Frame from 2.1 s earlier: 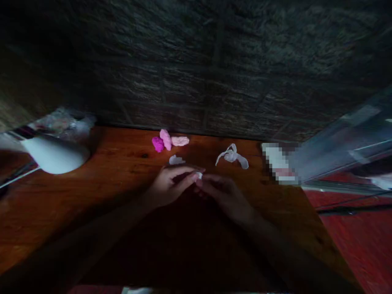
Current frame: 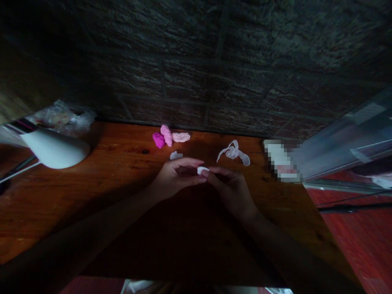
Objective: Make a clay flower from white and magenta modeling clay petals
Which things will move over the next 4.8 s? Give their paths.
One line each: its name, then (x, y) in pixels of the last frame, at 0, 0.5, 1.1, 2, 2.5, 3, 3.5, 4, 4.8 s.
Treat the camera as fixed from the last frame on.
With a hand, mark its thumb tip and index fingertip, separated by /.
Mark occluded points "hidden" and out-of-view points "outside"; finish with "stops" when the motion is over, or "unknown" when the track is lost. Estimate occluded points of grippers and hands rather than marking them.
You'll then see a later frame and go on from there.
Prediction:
left hand: (206, 181)/(203, 168) (205, 176)/(203, 170) (210, 180)/(207, 183) (204, 175)/(204, 183) (200, 170)/(197, 182) (200, 169)/(192, 183) (204, 174)/(203, 182) (202, 174)/(199, 182) (204, 175)/(207, 172)

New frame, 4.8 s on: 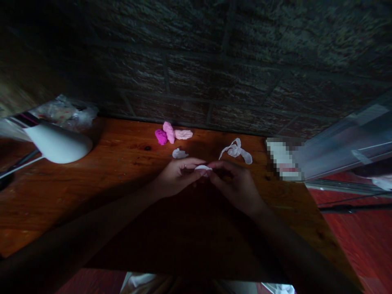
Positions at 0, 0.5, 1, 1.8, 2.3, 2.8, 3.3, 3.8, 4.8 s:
small oval white clay petal: (203, 168) (204, 168) (205, 172) (206, 167) (205, 168) (215, 169) (230, 163) (230, 162) (229, 159)
left hand: (206, 171)/(209, 168) (204, 169)/(205, 172) (204, 169)/(206, 176) (203, 167)/(202, 178) (207, 171)/(206, 176) (213, 185)/(202, 192) (212, 185)/(200, 196) (213, 185)/(200, 197) (219, 193)/(218, 185)
right hand: (207, 173)/(204, 168) (207, 170)/(205, 169) (205, 171)/(204, 171) (208, 168)/(207, 165) (207, 166)/(206, 166) (220, 168)/(222, 167) (235, 163)/(233, 160) (234, 167)/(230, 166) (234, 167)/(227, 166)

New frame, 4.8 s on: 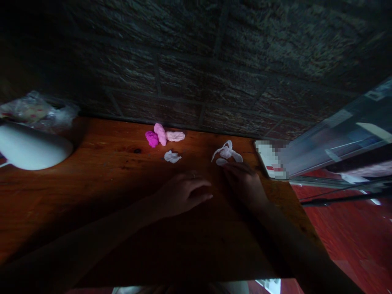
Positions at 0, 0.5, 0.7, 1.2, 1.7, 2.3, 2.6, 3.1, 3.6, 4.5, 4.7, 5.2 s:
ragged white clay lump: (172, 157) (172, 157) (172, 157) (172, 157) (172, 157) (175, 157) (177, 155) (199, 170) (200, 183) (198, 176) (200, 168) (170, 149)
left hand: (212, 196)/(212, 188) (234, 199)/(227, 168) (233, 200)/(228, 168) (236, 199)/(227, 167) (236, 200)/(228, 169) (191, 164)/(186, 152) (186, 161)/(186, 156) (201, 177)/(200, 177) (203, 182)/(200, 187) (198, 177)/(194, 187) (198, 167)/(193, 181) (176, 143)/(178, 147)
right hand: (226, 170)/(219, 168) (229, 178)/(223, 168) (229, 178)/(223, 171) (231, 175)/(226, 165) (230, 173)/(225, 164) (236, 171)/(231, 165) (231, 175)/(224, 173) (200, 177)/(200, 172) (198, 188)/(198, 184) (205, 178)/(207, 174) (213, 173)/(215, 169) (205, 180)/(204, 171)

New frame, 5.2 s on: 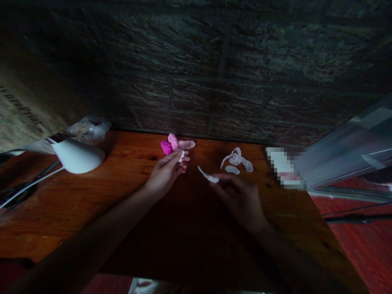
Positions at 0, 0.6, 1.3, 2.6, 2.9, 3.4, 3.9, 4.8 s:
broad white clay petal: (209, 176) (205, 180) (208, 183) (209, 190) (208, 189) (208, 186) (207, 191) (205, 181)
left hand: (186, 151)/(188, 153) (208, 182)/(209, 188) (210, 184)/(208, 194) (209, 184)/(210, 185) (209, 184)/(210, 189) (207, 183)/(208, 186) (210, 184)/(211, 188) (211, 187)/(210, 187)
right hand: (213, 184)/(212, 176) (210, 183)/(206, 178) (212, 181)/(210, 180) (208, 190)/(209, 179) (204, 196)/(207, 178) (207, 190)/(206, 185) (205, 196)/(206, 181) (211, 184)/(208, 183)

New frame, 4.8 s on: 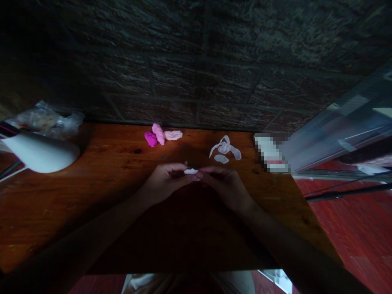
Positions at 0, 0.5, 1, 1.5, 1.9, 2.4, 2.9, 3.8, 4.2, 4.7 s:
broad white clay petal: (191, 171) (193, 168) (194, 171) (195, 173) (194, 178) (193, 177) (191, 174) (191, 181) (195, 173) (195, 176)
left hand: (198, 178)/(197, 178) (193, 169)/(194, 167) (195, 169)/(195, 172) (195, 171)/(192, 168) (195, 173)/(196, 173) (197, 178)/(196, 174) (195, 175)/(195, 163) (196, 174)/(195, 179) (195, 169)/(194, 177) (196, 175)/(194, 179)
right hand: (197, 175)/(195, 174) (198, 173)/(201, 166) (199, 170)/(198, 166) (199, 171)/(200, 168) (196, 175)/(196, 173) (198, 176)/(198, 170) (195, 179)/(198, 166) (195, 181)/(192, 171) (198, 174)/(195, 163) (197, 174)/(194, 168)

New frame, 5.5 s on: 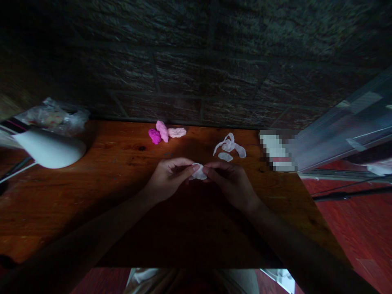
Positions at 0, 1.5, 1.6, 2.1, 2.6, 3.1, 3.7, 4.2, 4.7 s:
broad white clay petal: (198, 171) (197, 166) (197, 168) (206, 164) (246, 166) (246, 163) (241, 162) (241, 161) (241, 159)
left hand: (200, 169)/(199, 171) (204, 176)/(203, 182) (203, 177)/(203, 183) (207, 183)/(209, 175) (220, 133)/(210, 142) (184, 166)/(188, 155) (189, 172)/(197, 166) (190, 177)/(201, 170) (190, 176)/(200, 171)
right hand: (202, 170)/(201, 170) (199, 169)/(201, 158) (198, 171)/(200, 159) (209, 164)/(210, 157) (250, 162)/(244, 162) (253, 165)/(247, 165) (245, 168)/(237, 163) (244, 174)/(235, 164) (241, 178)/(231, 166)

